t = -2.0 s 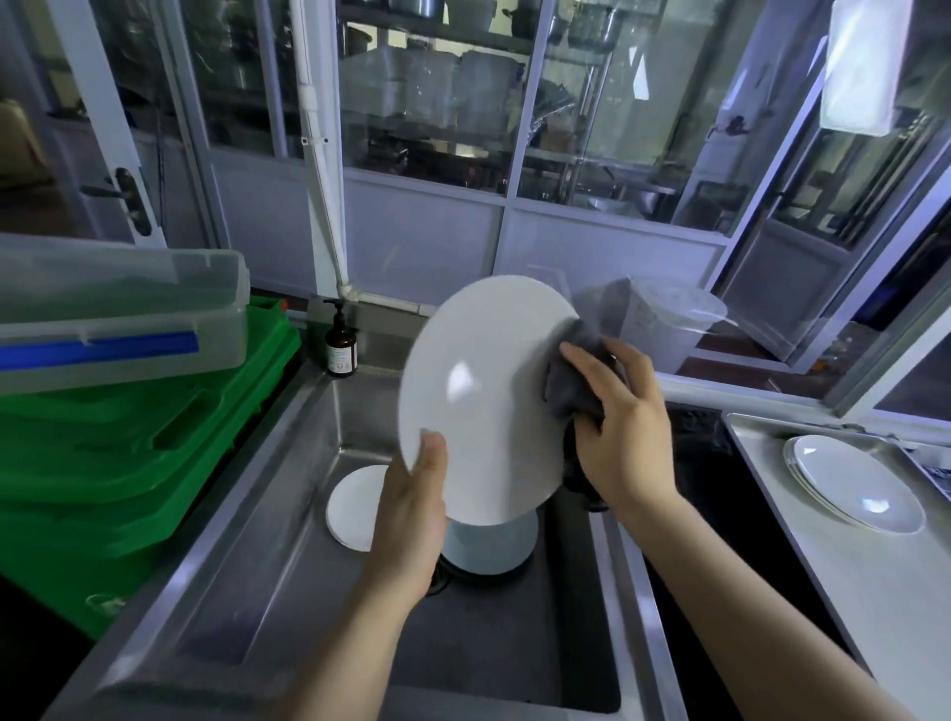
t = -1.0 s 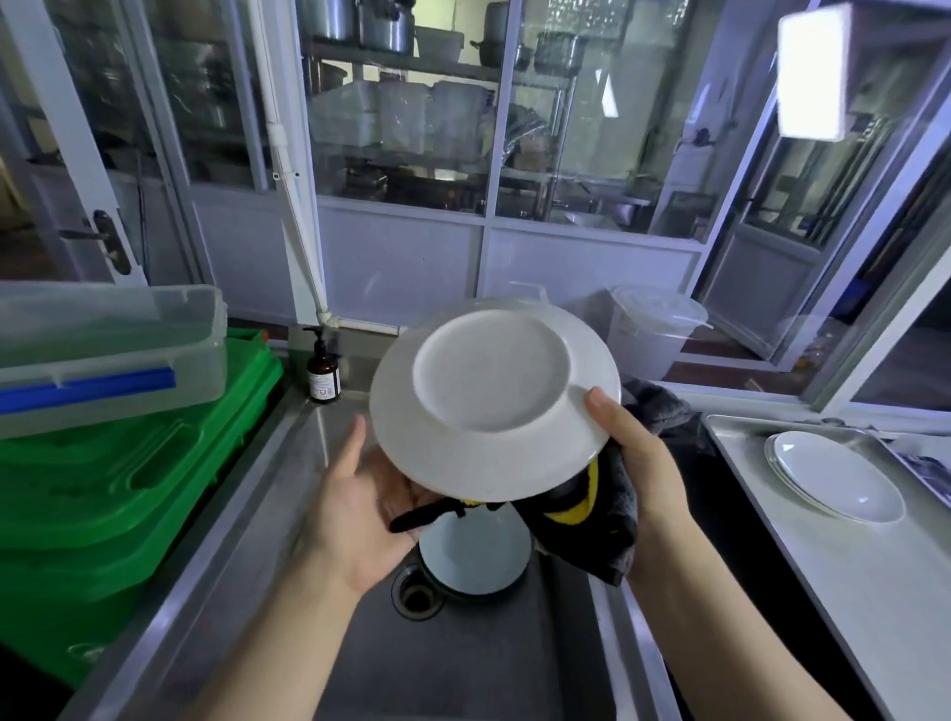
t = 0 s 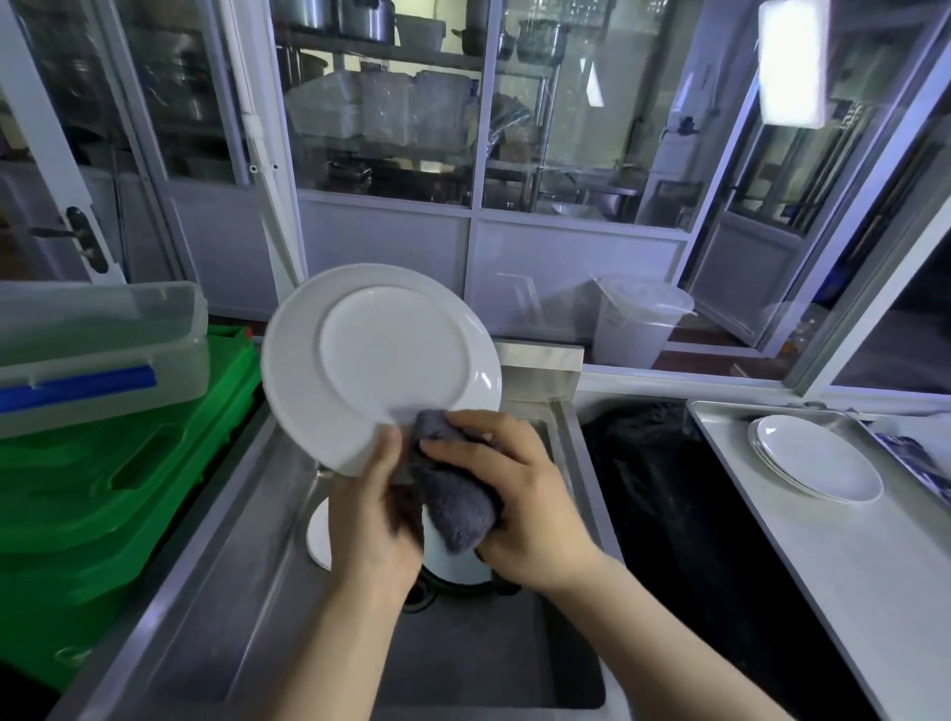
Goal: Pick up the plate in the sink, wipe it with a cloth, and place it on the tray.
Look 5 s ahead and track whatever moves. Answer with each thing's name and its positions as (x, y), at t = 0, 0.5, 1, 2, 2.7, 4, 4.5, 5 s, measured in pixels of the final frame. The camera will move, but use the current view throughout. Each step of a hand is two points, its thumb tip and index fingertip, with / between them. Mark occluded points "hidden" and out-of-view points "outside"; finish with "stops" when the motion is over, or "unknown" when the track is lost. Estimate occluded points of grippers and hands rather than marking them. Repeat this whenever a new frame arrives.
white plate: (382, 369) (413, 388) (433, 419) (442, 444) (450, 483) (473, 496) (454, 459) (510, 421)
dark gray and yellow cloth: (455, 488) (467, 450) (452, 429) (565, 479) (492, 417) (437, 480) (550, 466) (586, 503)
left hand: (394, 423)/(421, 401) (433, 464)/(438, 434) (451, 496)/(453, 454) (435, 517)/(434, 464) (457, 536)/(449, 544) (443, 545)/(433, 555) (440, 512)/(451, 477) (535, 489)/(546, 483)
right hand: (458, 499)/(434, 439) (492, 483)/(457, 415) (467, 447)/(436, 381) (556, 448)/(556, 439) (468, 421)/(469, 357) (420, 498)/(390, 445) (535, 423)/(538, 385) (559, 464)/(550, 446)

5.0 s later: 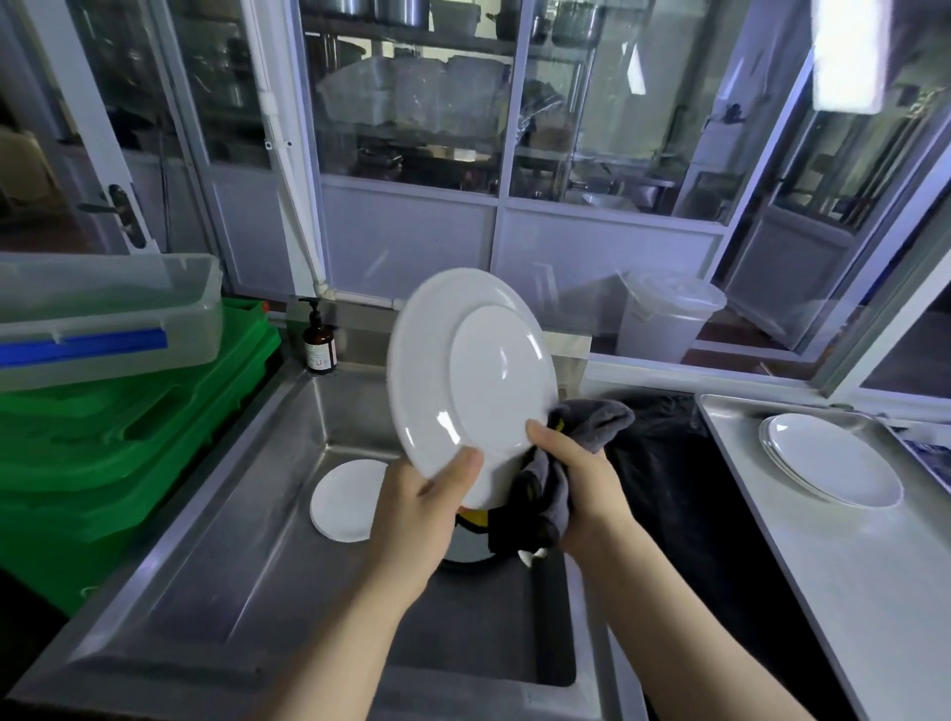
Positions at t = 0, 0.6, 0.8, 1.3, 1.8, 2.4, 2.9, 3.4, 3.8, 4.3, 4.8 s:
white plate: (471, 387) (546, 380) (549, 379) (555, 320) (585, 369) (594, 378) (528, 401) (496, 393) (515, 458) (503, 475) (487, 507)
dark gray and yellow cloth: (550, 476) (629, 411) (637, 399) (546, 388) (581, 427) (592, 481) (573, 502) (518, 464) (532, 435) (502, 431) (582, 606)
left hand: (479, 448)/(490, 443) (472, 330)/(510, 336) (503, 356)/(519, 342) (547, 362)/(573, 340) (585, 416)/(573, 431) (580, 442)/(637, 399) (482, 441)/(483, 407) (477, 459)/(481, 463) (487, 519)/(518, 502) (475, 528)/(494, 493) (453, 555)/(465, 517)
right hand: (523, 434)/(520, 418) (616, 397)/(613, 365) (622, 382)/(628, 348) (598, 367)/(601, 294) (688, 367)/(647, 360) (638, 430)/(624, 410) (600, 439)/(587, 435) (545, 464)/(543, 434) (549, 423)/(550, 381) (525, 456)/(502, 408) (600, 632)/(573, 573)

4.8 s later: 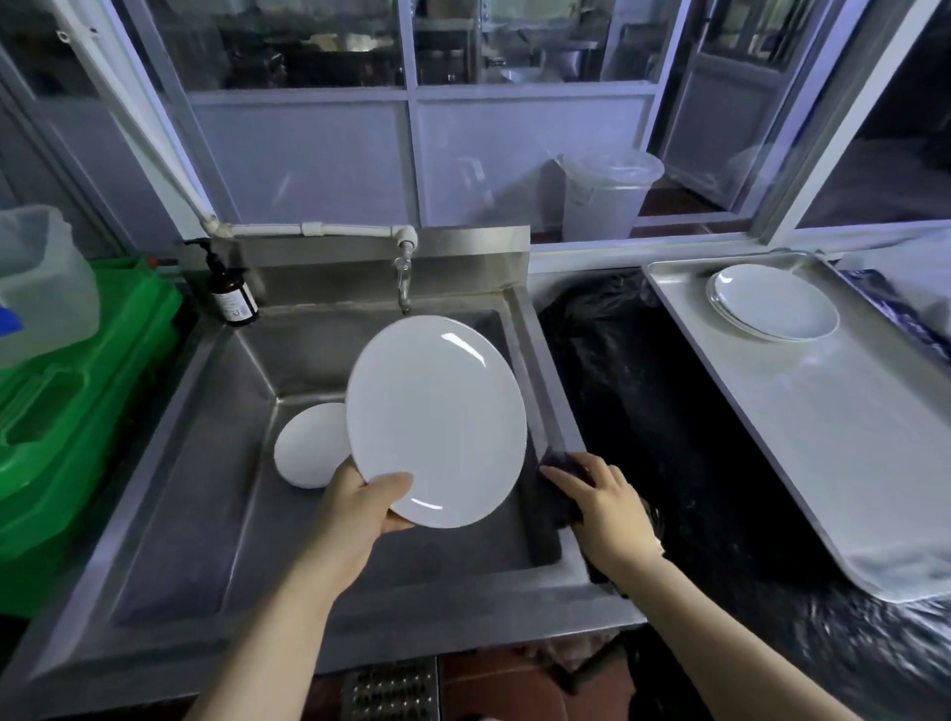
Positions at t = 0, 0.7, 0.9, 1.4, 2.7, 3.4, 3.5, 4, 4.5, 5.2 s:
white plate: (435, 421) (444, 454) (473, 444) (698, 354) (774, 303) stops
dark gray and yellow cloth: (562, 488) (564, 585) stops
left hand: (413, 477)/(417, 436) (396, 494)/(407, 462) (423, 476)/(437, 448) (587, 324)/(596, 307) (660, 284)/(664, 276) (583, 289)/(595, 278) (535, 298)/(549, 286) (234, 417)/(246, 398) (167, 490)/(177, 477) (236, 522)/(242, 511)
right hand: (578, 509)/(544, 463) (513, 498)/(509, 474) (539, 506)/(540, 471) (742, 422)/(753, 396) (796, 336)/(803, 346) (718, 324)/(694, 322) (680, 330)/(656, 327) (419, 434)/(419, 425) (348, 476)/(349, 465) (345, 467)/(350, 477)

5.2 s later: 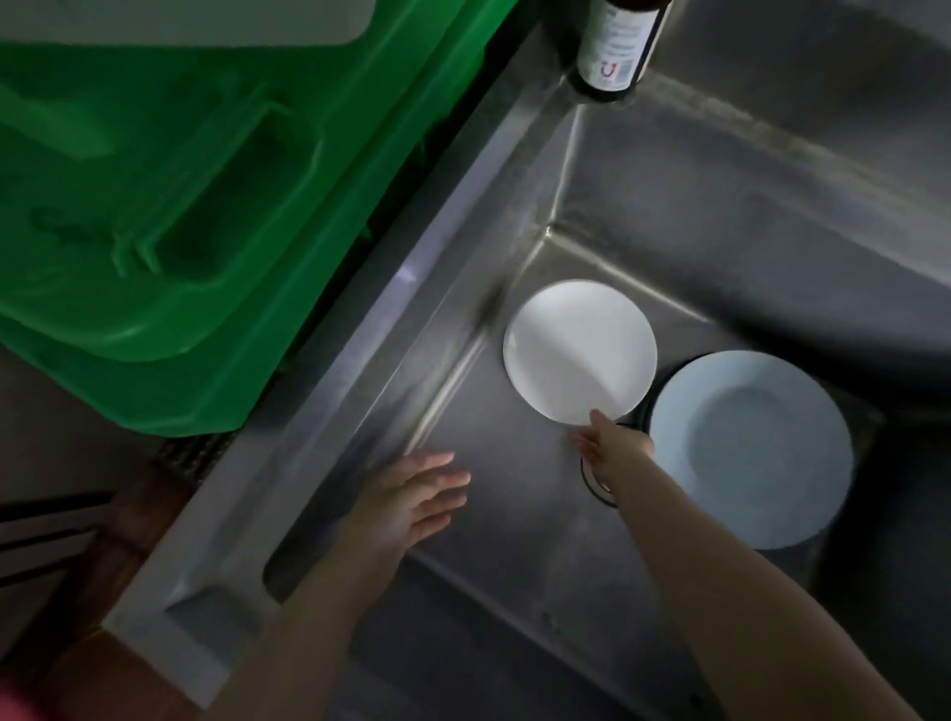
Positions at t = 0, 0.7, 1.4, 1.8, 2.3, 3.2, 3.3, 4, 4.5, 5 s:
white plate: (580, 351) (584, 364) (596, 429) outside hidden hidden outside outside hidden hidden
left hand: (440, 479)/(453, 459) (433, 488)/(443, 466) (369, 545)/(384, 494) outside unknown
right hand: (588, 414)/(585, 430) (585, 434)/(594, 421) (628, 588)/(636, 562) unknown

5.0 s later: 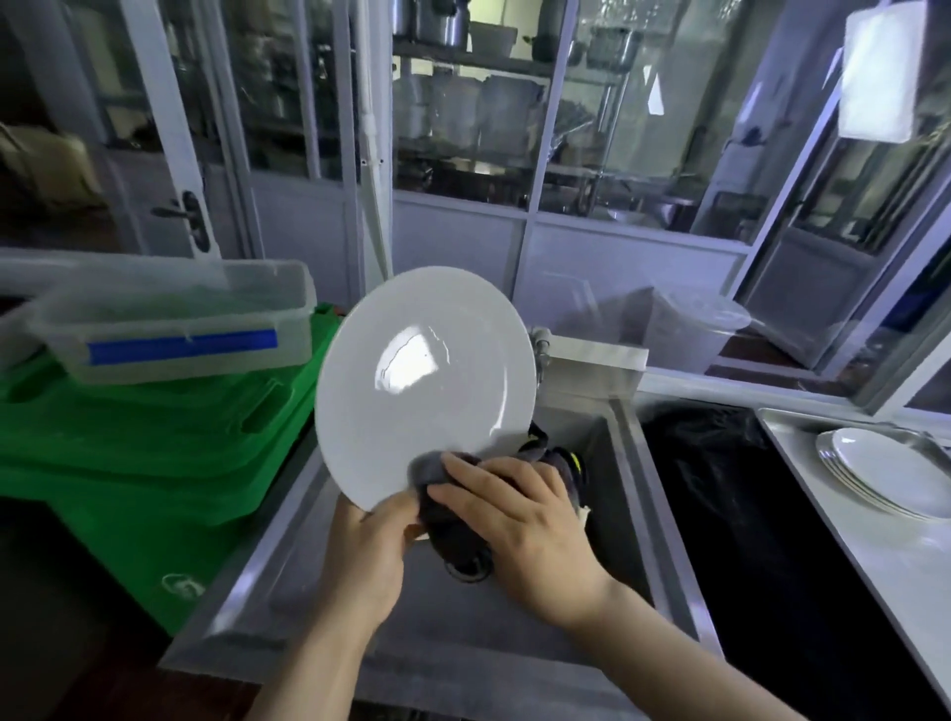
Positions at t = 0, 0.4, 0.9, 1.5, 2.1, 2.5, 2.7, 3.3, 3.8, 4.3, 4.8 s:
dark gray and yellow cloth: (468, 505) (504, 409) (484, 382) (459, 341) (458, 355) (381, 451) (385, 458) (443, 301) (583, 185) (606, 247) (579, 290)
white plate: (425, 387) (431, 399) (448, 392) (460, 412) (445, 403) (399, 382) (377, 381) (414, 175) (542, 162) (554, 168) (482, 174)
left hand: (429, 490)/(430, 432) (444, 497)/(442, 430) (457, 481)/(467, 423) (475, 493)/(489, 437) (457, 490)/(471, 436) (418, 510)/(411, 446) (352, 430)/(392, 416) (398, 281)/(410, 241) (482, 260)/(495, 233) (446, 214)/(488, 134) (435, 170)/(442, 157)
right hand: (479, 518)/(438, 480) (521, 426)/(486, 383) (512, 409)/(474, 351) (477, 350)/(460, 285) (471, 363)/(450, 294) (402, 471)/(348, 443) (413, 469)/(358, 460) (485, 325)/(430, 274) (634, 128)/(619, 108) (618, 150)/(590, 174) (588, 201)/(573, 226)

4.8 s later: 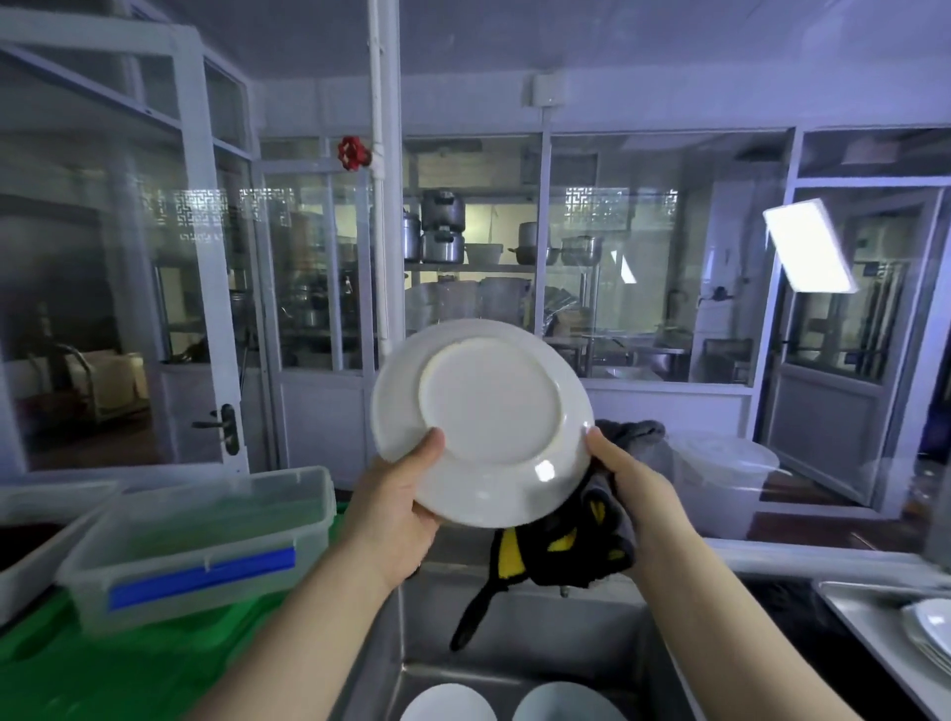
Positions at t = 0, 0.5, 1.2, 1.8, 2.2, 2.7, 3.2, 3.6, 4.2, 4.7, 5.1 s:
dark gray and yellow cloth: (580, 528) (565, 405) (526, 389) (475, 420) (465, 475) (493, 495) (570, 435) (564, 485) (584, 502) (656, 544) (767, 520)
white plate: (481, 422) (491, 431) (447, 426) (422, 438) (396, 425) (436, 427) (470, 422) (494, 413) (499, 397) (541, 415) (600, 429)
left hand: (441, 435)/(447, 415) (485, 494)/(457, 514) (440, 468)/(445, 434) (406, 476)/(421, 453) (376, 467)/(389, 430) (417, 476)/(418, 435) (447, 457)/(445, 426) (464, 450)/(479, 422) (493, 450)/(483, 416) (523, 479)/(521, 438) (487, 462)/(535, 436)
right hand: (575, 434)/(567, 448) (564, 375)/(565, 335) (496, 382)/(517, 321) (474, 421)/(455, 369) (464, 486)/(438, 437) (479, 510)/(457, 453) (574, 445)/(548, 373) (563, 496)/(526, 436) (566, 499)/(580, 424) (647, 440)/(627, 444) (717, 420)/(707, 424)

